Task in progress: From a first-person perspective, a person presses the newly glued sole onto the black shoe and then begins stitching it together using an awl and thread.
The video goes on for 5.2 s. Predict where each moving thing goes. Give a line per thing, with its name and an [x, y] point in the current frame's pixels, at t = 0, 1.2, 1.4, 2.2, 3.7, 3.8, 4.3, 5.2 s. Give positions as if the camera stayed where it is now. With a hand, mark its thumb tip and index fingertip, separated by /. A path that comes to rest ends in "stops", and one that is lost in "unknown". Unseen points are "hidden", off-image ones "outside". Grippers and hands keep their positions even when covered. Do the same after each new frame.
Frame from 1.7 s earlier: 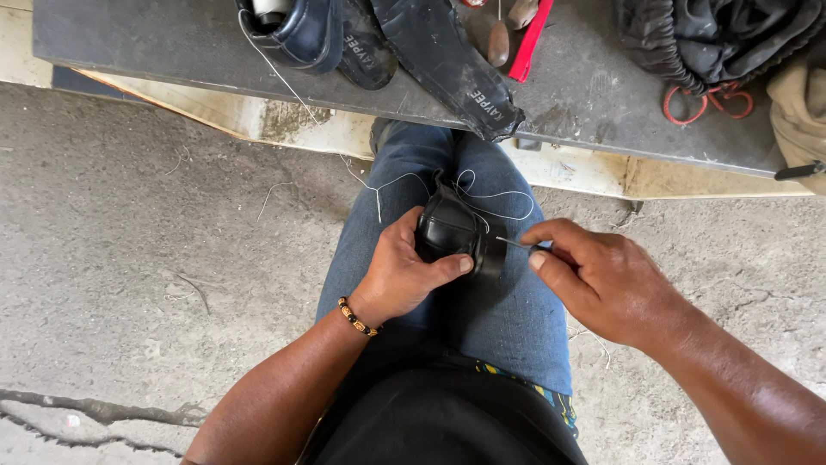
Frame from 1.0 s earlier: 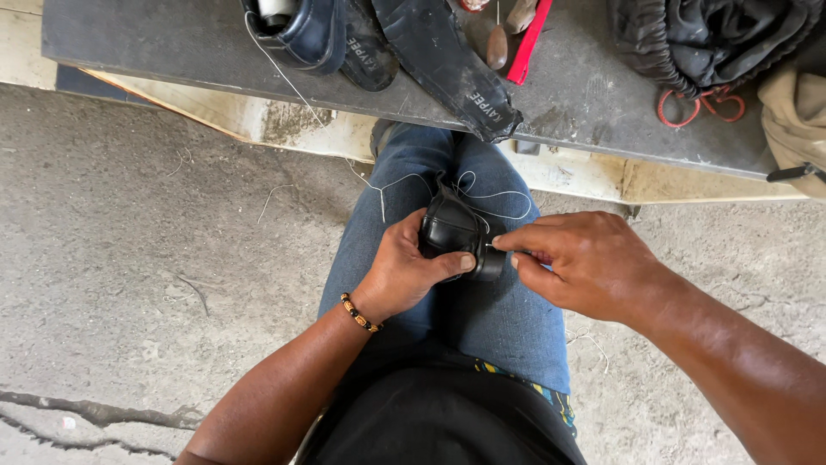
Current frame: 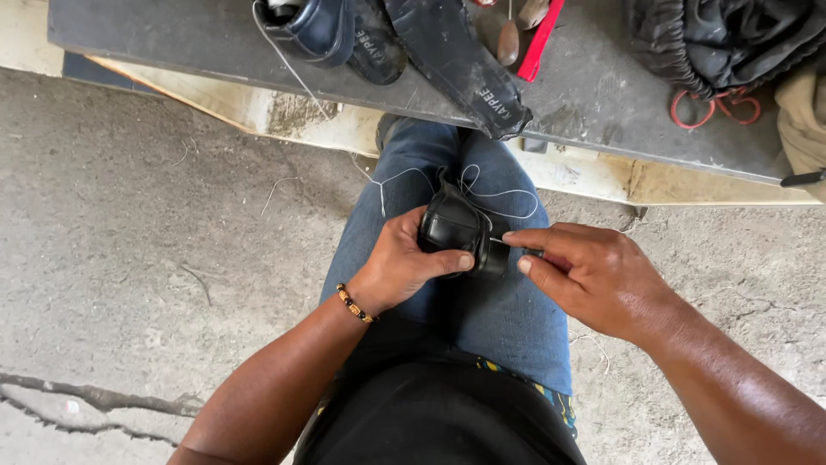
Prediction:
left hand: [472, 267]/[464, 242] [483, 267]/[466, 246] [482, 267]/[465, 248] [490, 281]/[451, 213] [477, 271]/[463, 220] [476, 271]/[462, 228] [483, 275]/[471, 251] [472, 255]/[458, 239]
right hand: [527, 270]/[508, 245] [523, 267]/[503, 256] [518, 268]/[504, 257] [523, 277]/[517, 267] [533, 266]/[519, 253] [532, 268]/[516, 253] stops

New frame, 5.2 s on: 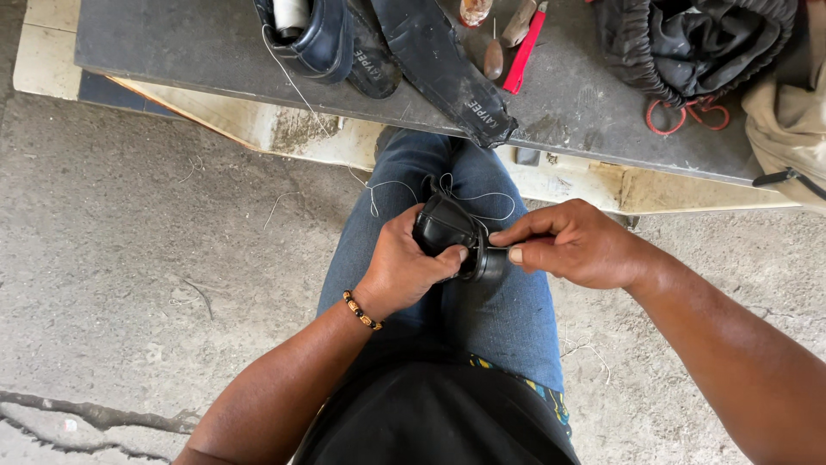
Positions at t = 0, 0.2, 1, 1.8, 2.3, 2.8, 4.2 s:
black leather shoe: [456, 231] [455, 233] [452, 239] [466, 240] [466, 240] [473, 248] [499, 342]
red-handled stitching awl: [527, 244] [526, 244] [511, 261] [541, 250] [530, 255] [527, 261] [532, 249]
white thread: [399, 183] [399, 183] [399, 183] [422, 245] [425, 236] [386, 213] [399, 226]
left hand: [464, 255]/[451, 241] [469, 253]/[456, 238] [465, 270]/[460, 256] [414, 263]/[420, 250] [427, 247]/[441, 240] [465, 268]/[476, 259] [372, 214]/[375, 200]
right hand: [518, 260]/[501, 250] [514, 258]/[499, 246] [492, 268]/[501, 265] [529, 266]/[528, 251] [522, 272]/[532, 261] [511, 280]/[526, 257] [521, 260]/[517, 243]

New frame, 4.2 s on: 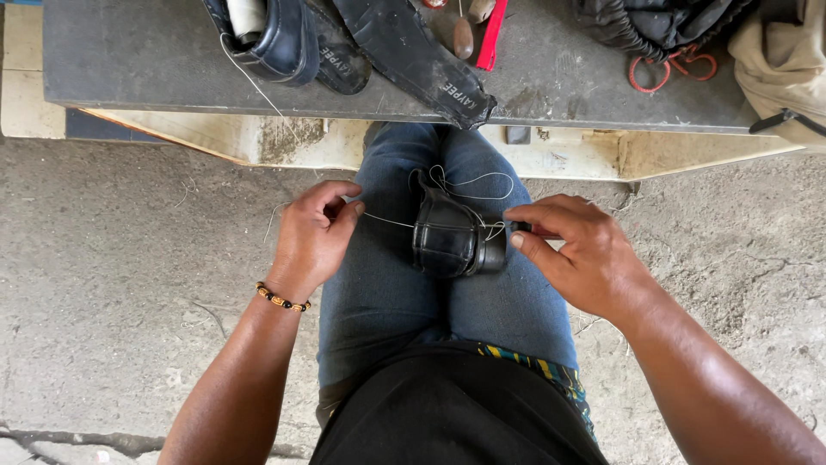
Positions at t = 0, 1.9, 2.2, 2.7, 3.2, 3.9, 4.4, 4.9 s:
red-handled stitching awl: [524, 227] hidden hidden [555, 271] [568, 278] [558, 255] [587, 250] [592, 292]
white thread: [387, 221] [363, 290] [366, 260] [493, 227] [499, 233] [504, 255] [395, 249] [501, 270]
left hand: [359, 213]/[361, 198] [573, 267]/[577, 267] [530, 247]/[532, 248] [477, 225]/[476, 227] [489, 232]/[490, 230] [401, 232]/[410, 207] [376, 245]/[361, 260] [411, 251]/[419, 239]

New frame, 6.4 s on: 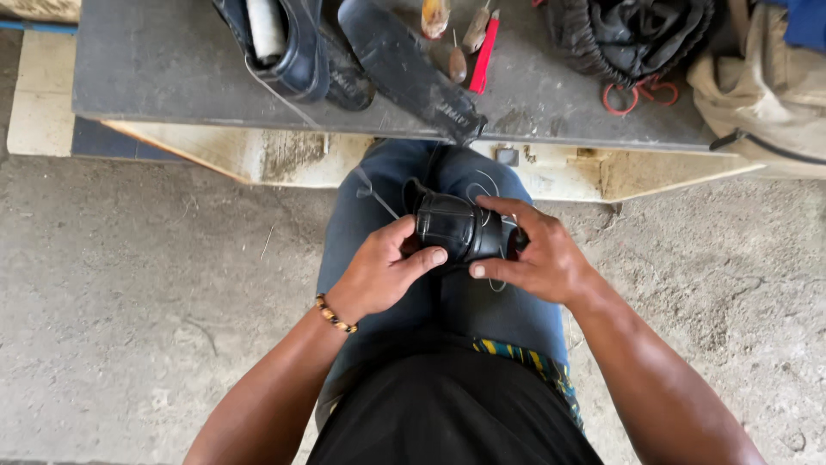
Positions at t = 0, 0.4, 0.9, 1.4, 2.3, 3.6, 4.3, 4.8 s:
black leather shoe: [458, 227] [460, 205] [453, 195] [454, 206] [462, 232] [464, 250] [449, 217] [449, 210]
red-handled stitching awl: [519, 239] [537, 201] [527, 199] [533, 214] [543, 250] [553, 302] [543, 326] [544, 320]
white thread: [385, 204] [385, 204] [385, 204] [385, 204] [385, 204] [375, 236] [364, 223] [364, 223]
left hand: [448, 255]/[441, 242] [470, 251]/[461, 221] [463, 241]/[439, 207] [462, 257]/[477, 226] [468, 286]/[474, 266] [455, 352]/[432, 315] [453, 295]/[458, 297] [453, 294]/[461, 290]
right hand: [477, 277]/[487, 205] [501, 224]/[504, 167] [487, 232]/[492, 152] [493, 256]/[494, 169] [491, 310]/[510, 200] [508, 349]/[522, 252] [488, 366]/[524, 289] [493, 359]/[529, 285]

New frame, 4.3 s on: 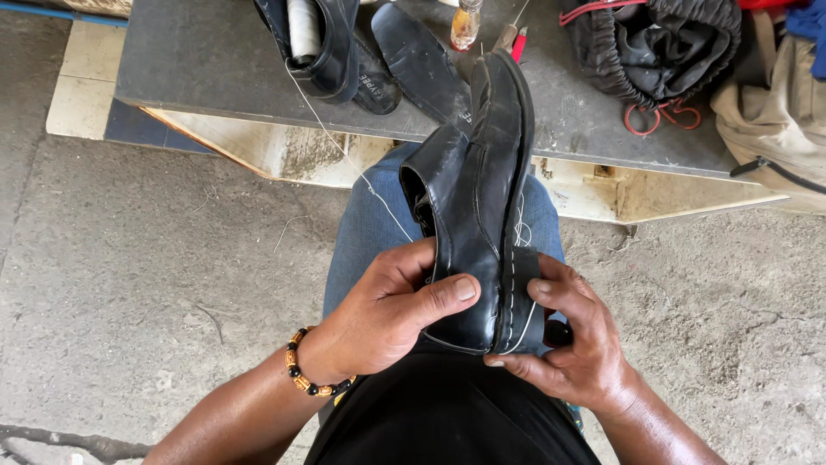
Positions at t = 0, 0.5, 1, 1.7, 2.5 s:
black leather shoe: [478, 213] [478, 206] [499, 242] [522, 306] [541, 236]
red-handled stitching awl: [556, 333] [558, 328] [589, 295] [597, 300] [605, 305]
white thread: [392, 217] [392, 217] [405, 226] [434, 297] [391, 200]
left hand: [473, 292]/[477, 296] [473, 291]/[480, 289] [364, 211]/[372, 226] [308, 257]/[318, 273] [263, 183]/[266, 176]
right hand: [498, 370]/[540, 295] [503, 364]/[546, 292] [545, 331]/[559, 237] [659, 272]/[618, 244] [666, 266]/[597, 230]

